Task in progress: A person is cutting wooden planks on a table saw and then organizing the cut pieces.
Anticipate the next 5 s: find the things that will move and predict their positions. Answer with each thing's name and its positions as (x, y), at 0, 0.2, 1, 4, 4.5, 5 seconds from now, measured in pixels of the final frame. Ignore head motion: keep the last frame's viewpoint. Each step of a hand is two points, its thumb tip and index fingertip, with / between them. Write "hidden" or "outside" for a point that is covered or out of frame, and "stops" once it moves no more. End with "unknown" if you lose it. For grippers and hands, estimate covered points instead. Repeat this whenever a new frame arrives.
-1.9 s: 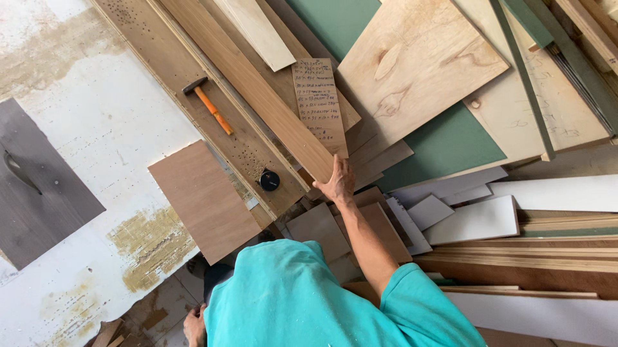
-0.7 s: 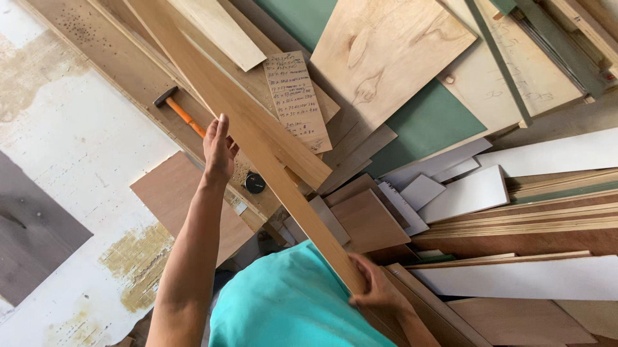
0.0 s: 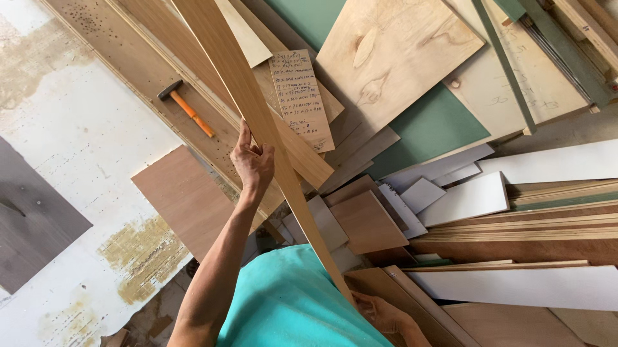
light brown wooden plank: (263, 130) (265, 126) (232, 169) (124, 289) (127, 284) (130, 281)
left hand: (264, 154)/(241, 121) (273, 172)/(254, 141) (236, 170)/(204, 142) (59, 342)/(82, 333) unknown
right hand: (352, 324)/(348, 298) (352, 340)/(348, 313) outside/(386, 328) (241, 231)/(250, 194) (240, 249)/(244, 230) (229, 250)/(246, 242)

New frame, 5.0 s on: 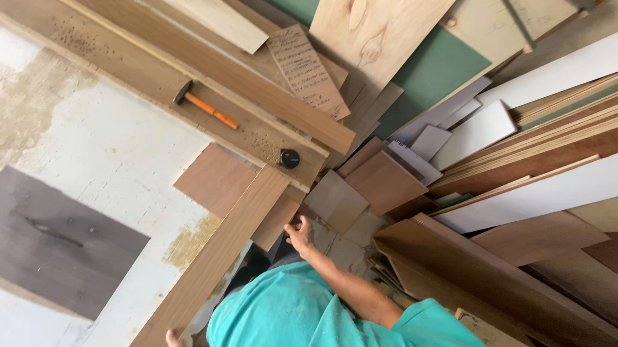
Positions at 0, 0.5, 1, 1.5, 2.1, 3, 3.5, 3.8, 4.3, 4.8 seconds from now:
light brown wooden plank: (198, 280) (206, 270) (202, 264) (205, 262) (197, 269) (196, 269) (190, 274) (187, 273) (154, 300) (142, 299)
reddish-brown rectangular plywood board: (227, 188) (227, 188) (229, 186) (230, 187) (226, 186) (224, 187) (230, 187) (263, 198) (288, 209) (288, 209)
left hand: (169, 325)/(184, 327) (220, 293)/(191, 276) (214, 292)/(188, 271) (214, 291)/(192, 264) (202, 301)/(176, 275) (198, 304)/(173, 278) (196, 306)/(173, 278) (194, 305)/(171, 276) (186, 299)/(171, 273) (185, 278)/(177, 252)
right hand: (284, 226)/(296, 216) (272, 234)/(290, 203) (258, 250)/(275, 202) (253, 252)/(273, 200) (254, 249)/(270, 199) (254, 250)/(269, 196) (258, 248)/(271, 195) (278, 250)/(283, 199) (310, 261)/(313, 212) (310, 262)/(313, 213)

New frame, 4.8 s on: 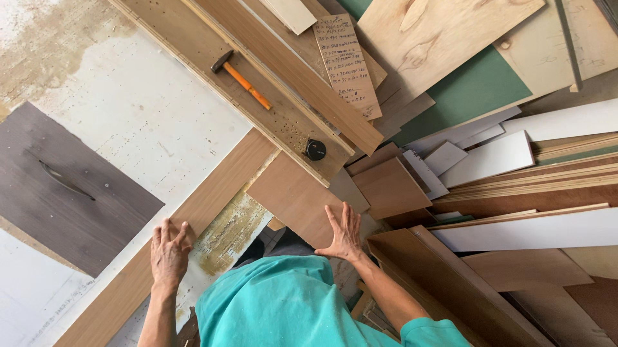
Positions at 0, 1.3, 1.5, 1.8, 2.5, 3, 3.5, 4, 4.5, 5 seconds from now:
light brown wooden plank: (145, 267) (118, 283) (120, 286) (123, 280) (128, 266) (125, 253) (130, 252) (133, 243) (128, 237) (115, 229)
reddish-brown rectangular plywood board: (301, 201) (272, 235) (261, 228) (252, 215) (247, 203) (237, 196) (244, 198) (240, 196) (233, 190) (224, 183)
left hand: (190, 253)/(186, 226) (234, 186)/(219, 175) (235, 186)/(218, 175) (237, 189)/(218, 172) (233, 179)/(220, 162) (225, 172)/(213, 154) (230, 165)/(215, 149) (225, 158)/(211, 143) (218, 152)/(203, 137) (209, 145)/(195, 128)
right hand: (316, 258)/(327, 210) (324, 258)/(292, 222) (319, 239)/(278, 211) (297, 208)/(263, 197) (278, 224)/(248, 204) (269, 217)/(239, 197) (277, 223)/(249, 202) (272, 219)/(245, 198) (265, 213)/(237, 192) (257, 207)/(229, 185)

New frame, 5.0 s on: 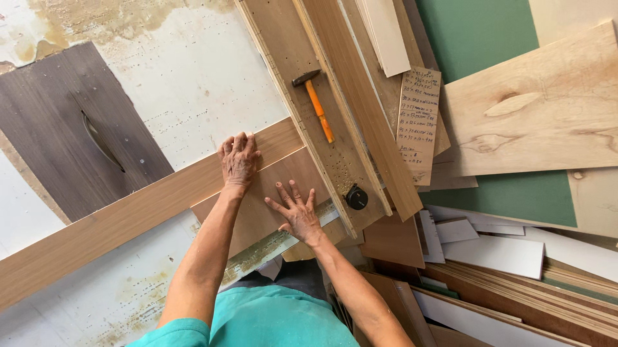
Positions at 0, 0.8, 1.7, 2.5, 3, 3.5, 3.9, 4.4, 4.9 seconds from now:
light brown wooden plank: (140, 212) (125, 186) (77, 173) (68, 164) (177, 94) (151, 43) outside (307, 79) (320, 37)
reddish-brown rectangular plywood board: (262, 200) (249, 181) (237, 158) (233, 151) (224, 133) (199, 89) stops
left hand: (261, 155)/(255, 134) (250, 135)/(244, 114) (237, 108)/(229, 87) (231, 100)/(224, 77) (222, 81)/(213, 57) (198, 34)/(184, 6) (195, 2)/outside (317, 166)/(328, 154) (163, 270)/(158, 267)
right hand: (283, 234)/(265, 203) (273, 215)/(254, 183) (260, 193)/(241, 160) (256, 185)/(236, 152) (248, 170)/(229, 135) (226, 130)/(203, 91) (221, 98)/(225, 70) (340, 155)/(342, 156) (351, 111)/(337, 115)

